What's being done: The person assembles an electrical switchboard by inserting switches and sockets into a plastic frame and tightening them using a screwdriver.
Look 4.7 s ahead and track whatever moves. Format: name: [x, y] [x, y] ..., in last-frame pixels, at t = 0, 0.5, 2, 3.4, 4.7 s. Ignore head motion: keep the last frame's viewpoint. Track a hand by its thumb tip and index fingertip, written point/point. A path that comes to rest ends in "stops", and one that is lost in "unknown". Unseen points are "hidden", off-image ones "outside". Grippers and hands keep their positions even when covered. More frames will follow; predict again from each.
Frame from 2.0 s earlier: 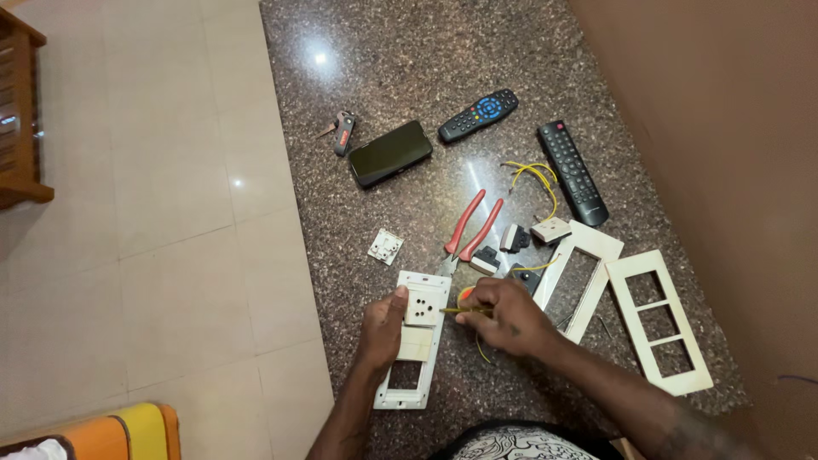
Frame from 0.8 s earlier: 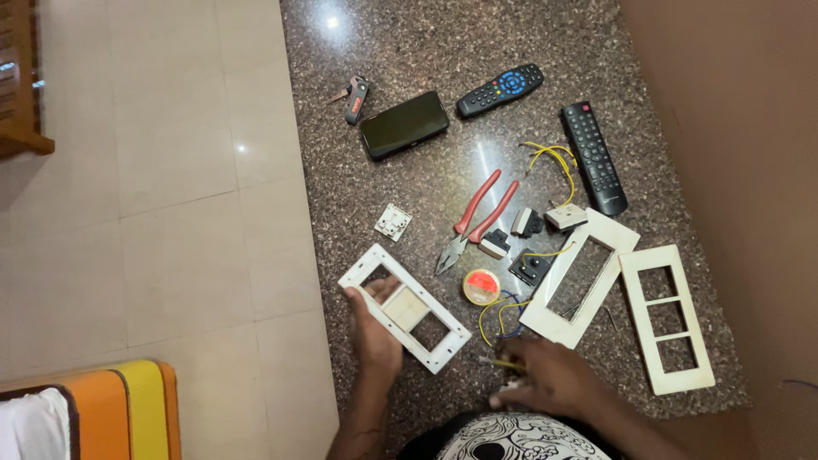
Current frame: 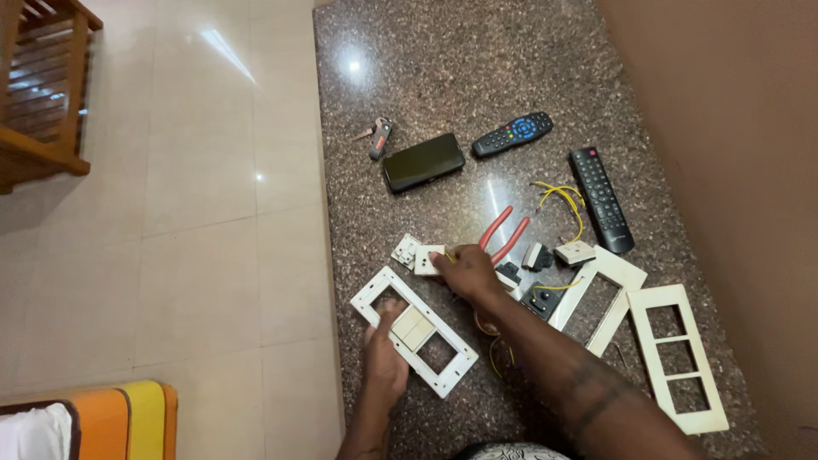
white switchboard mounting frame: [414, 331] [417, 326] [415, 309] [417, 301] [393, 304]
yellow screwdriver: [451, 257] [458, 308] [468, 312] [474, 305] [447, 307]
white five-pin socket module: [429, 259] [408, 243] stops
white switch module: [406, 322] [413, 322] [419, 309] [418, 298] [410, 313]
white switch module: [419, 335] [426, 333] [431, 319] [430, 309] [425, 320]
left hand: [390, 306]/[398, 303] [380, 305]/[407, 307] [396, 287]/[412, 289] [397, 277]/[420, 274] [383, 297]/[403, 288]
right hand: [430, 255]/[446, 270] [467, 319]/[459, 304] [473, 323]/[480, 320] [472, 313]/[474, 311] [410, 323]/[442, 320]

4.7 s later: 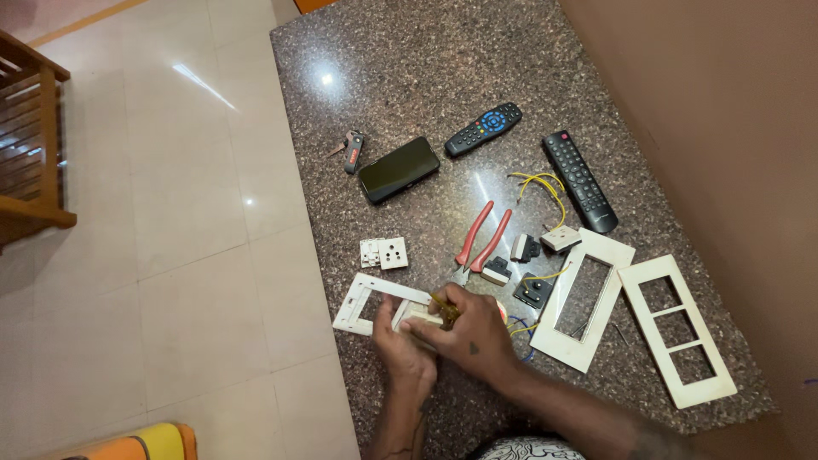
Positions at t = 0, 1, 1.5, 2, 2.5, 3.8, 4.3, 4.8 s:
white switchboard mounting frame: [394, 309] [412, 313] [412, 320] [416, 318] [418, 321] [418, 317] [401, 317] [402, 315]
yellow screwdriver: [444, 305] [459, 308] [471, 295] [456, 307] [454, 309] [461, 316] [430, 319] [435, 315]
white switch module: [412, 316] [420, 316] [415, 311] [425, 312] [428, 313] [430, 319] [410, 316] [415, 318]
left hand: [382, 303]/[401, 292] [392, 283]/[417, 286] [368, 304]/[420, 271] [382, 305]/[436, 280] [378, 304]/[440, 287] [423, 303]/[436, 290] [405, 301]/[414, 288] [405, 300]/[405, 290]
right hand: [408, 326]/[440, 318] [432, 355]/[446, 316] [437, 335]/[456, 291] [436, 347]/[442, 296] [432, 344]/[447, 312] [461, 323]/[462, 325] [433, 329]/[440, 331] [438, 335]/[441, 331]

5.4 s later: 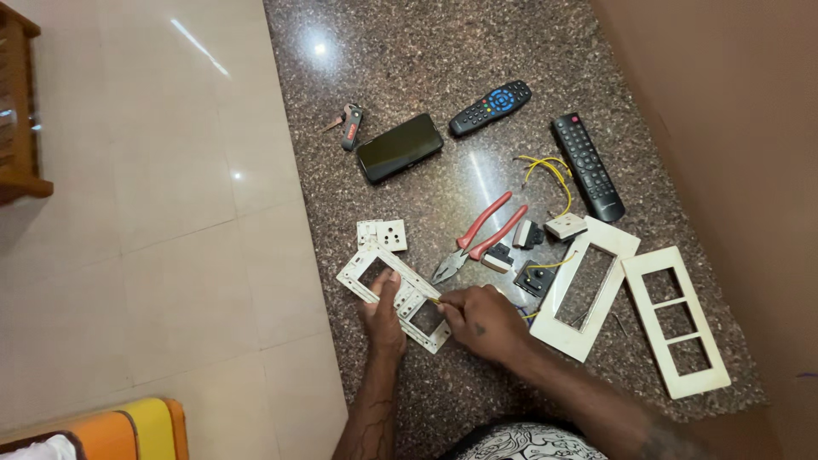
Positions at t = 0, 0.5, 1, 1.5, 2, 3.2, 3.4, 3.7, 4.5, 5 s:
white switchboard mounting frame: [397, 299] [390, 295] [397, 299] [403, 298] [379, 310] [383, 354] [391, 346] [393, 332] [396, 225] [411, 179]
yellow screwdriver: [437, 302] hidden hidden hidden [480, 306] [429, 221] [421, 209] [444, 234] [454, 192] [478, 168]
white switch module: [404, 295] [400, 295] [409, 298] [408, 291] [412, 280] [414, 242] [410, 214] stops
white switch module: [412, 305] [408, 305] [413, 309] [415, 302] [427, 302] [418, 251] [415, 224] [422, 234] [435, 242] [435, 242]
left hand: [395, 278]/[395, 268] [392, 277]/[396, 266] [402, 280]/[399, 272] [398, 277]/[399, 274] [353, 290]/[359, 286] [362, 309]/[390, 310] [378, 293]/[413, 295] [400, 272]/[435, 293] [370, 258]/[370, 251] [450, 235]/[370, 209]
right hand: [441, 308]/[440, 311] [434, 324]/[433, 309] [434, 325]/[435, 322] [444, 374]/[444, 359] [477, 325]/[486, 317] [413, 262]/[428, 232] [401, 230]/[423, 211] [415, 250]/[438, 214] [440, 204]/[446, 204] [454, 165]/[457, 173]

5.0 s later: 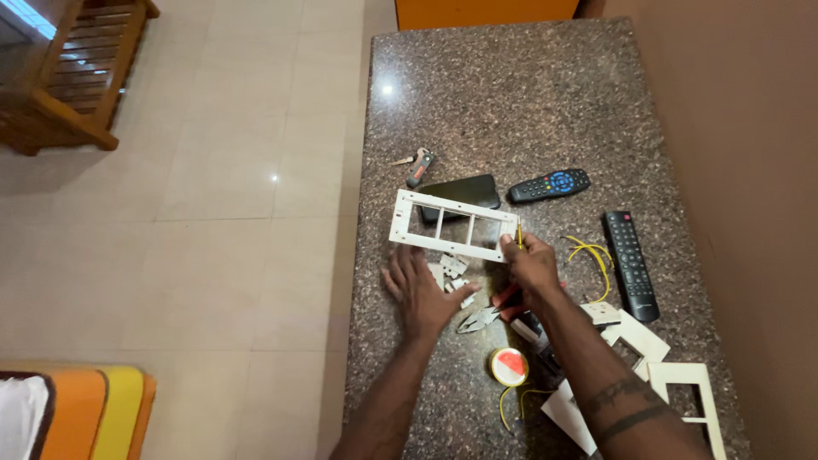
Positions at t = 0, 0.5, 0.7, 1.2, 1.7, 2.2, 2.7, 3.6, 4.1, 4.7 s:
white switchboard mounting frame: [454, 227] [439, 247] [428, 258] [435, 269] [425, 270] stops
yellow screwdriver: [519, 236] [504, 247] [487, 250] [505, 266] [545, 370] [589, 417] [587, 440] [585, 449] [564, 456] [649, 446]
white five-pin socket module: [435, 275] hidden hidden hidden [410, 325] [406, 319] stops
white square socket module: [402, 276] [405, 287] [407, 297] [408, 305] [390, 303] stops
white switch module: [454, 264] [443, 294] [447, 310] [452, 313] [438, 306] [443, 303] stops
white switch module: [463, 293] [449, 325] [450, 339] [454, 341] hidden hidden hidden [433, 336] stops
cream three-window cover plate: [688, 424] [688, 424] [688, 424] [688, 424] [688, 424] [688, 424] [688, 424] [688, 424] [688, 424] [661, 443]
white single-window cover plate: [610, 378] [610, 378] [610, 378] [610, 378] [610, 378] [611, 401] [603, 411] [591, 404] [569, 403] [533, 369]
left hand: [476, 290]/[410, 242] [464, 325]/[447, 290] [463, 340]/[457, 306] [465, 337]/[456, 303] [486, 350]/[473, 311] [482, 346]/[486, 318] [490, 360]/[489, 334] [515, 407]/[522, 363] [525, 409]/[517, 366] [523, 394]/[526, 386]
right hand: [498, 227]/[497, 235] [490, 248]/[488, 251] [469, 250]/[473, 253] [484, 281]/[502, 282] [525, 372]/[528, 373] [563, 436]/[590, 398] outside/[583, 432] outside/[586, 445] outside/[557, 447] [622, 459]/[653, 441]

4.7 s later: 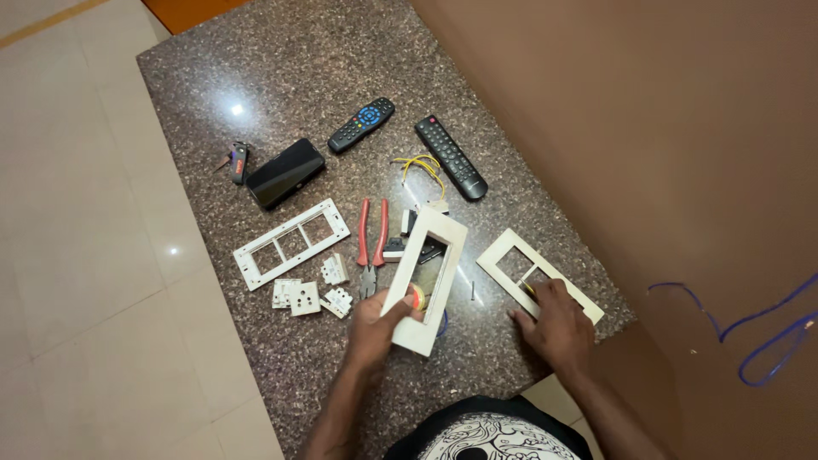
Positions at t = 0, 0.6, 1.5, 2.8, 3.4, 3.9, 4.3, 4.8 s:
yellow screwdriver: [529, 290] [530, 258] [383, 239] [342, 194] [346, 196] [357, 189] [520, 245] [522, 294]
cream three-window cover plate: [539, 284] [527, 251] [352, 320] [293, 237] [293, 234] [299, 236] [292, 245] [292, 245]
white single-window cover plate: [424, 281] [464, 349] [476, 343] [476, 343] [476, 343] [476, 343] [476, 343] [453, 328]
left hand: [410, 301]/[415, 295] [444, 345]/[438, 360] [357, 271]/[363, 281] [255, 263]/[246, 266] [260, 261]/[249, 264] [266, 271]/[252, 278] [341, 343]/[336, 349] [365, 320]/[379, 317]
right hand: [515, 311]/[532, 286] [514, 253]/[527, 257] [359, 257]/[367, 257] [331, 211]/[344, 201] [330, 214]/[339, 202] [336, 202]/[349, 186] [500, 255]/[507, 250] [508, 301]/[512, 315]

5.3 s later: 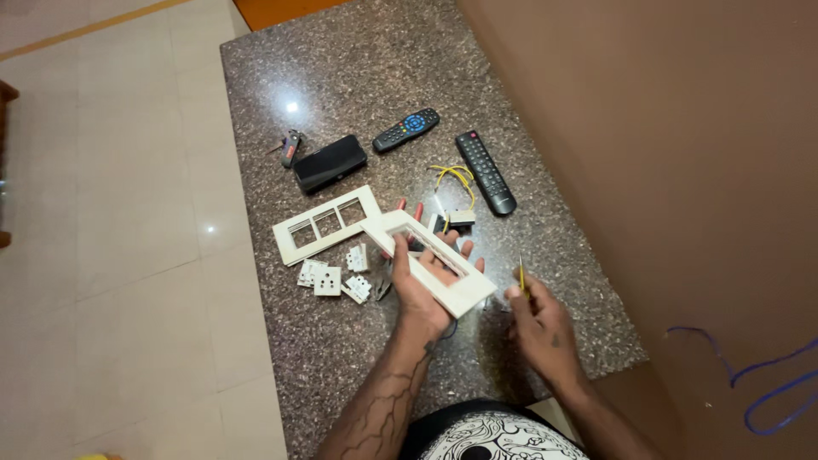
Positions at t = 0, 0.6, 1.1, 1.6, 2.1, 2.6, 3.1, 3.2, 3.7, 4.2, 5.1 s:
yellow screwdriver: [523, 281] [497, 308] [481, 300] [480, 288] [490, 297] [487, 291] [487, 291] [489, 289] [491, 313] [495, 296] [489, 294]
white single-window cover plate: [428, 262] [419, 247] [420, 254] [422, 263] [421, 256] [422, 243] [428, 242] [428, 245] [448, 258] [426, 245] [406, 251]
left hand: [394, 237]/[439, 228] [380, 225]/[408, 207] [393, 235]/[423, 211] [397, 243]/[424, 229] [409, 239]/[423, 219] [423, 244]/[442, 228] [425, 245]/[449, 242] [430, 248]/[453, 248] [443, 269]/[466, 260] [436, 256]/[436, 239] [445, 262]/[418, 235]
right hand: [513, 291]/[514, 275] [489, 310]/[493, 292] [482, 314]/[484, 296] [481, 310]/[477, 290] [497, 307]/[489, 297] [492, 303]/[486, 298] [480, 294]/[481, 279] [485, 298]/[486, 289] [494, 323]/[486, 320] [483, 296]/[492, 291] [482, 296]/[488, 295]

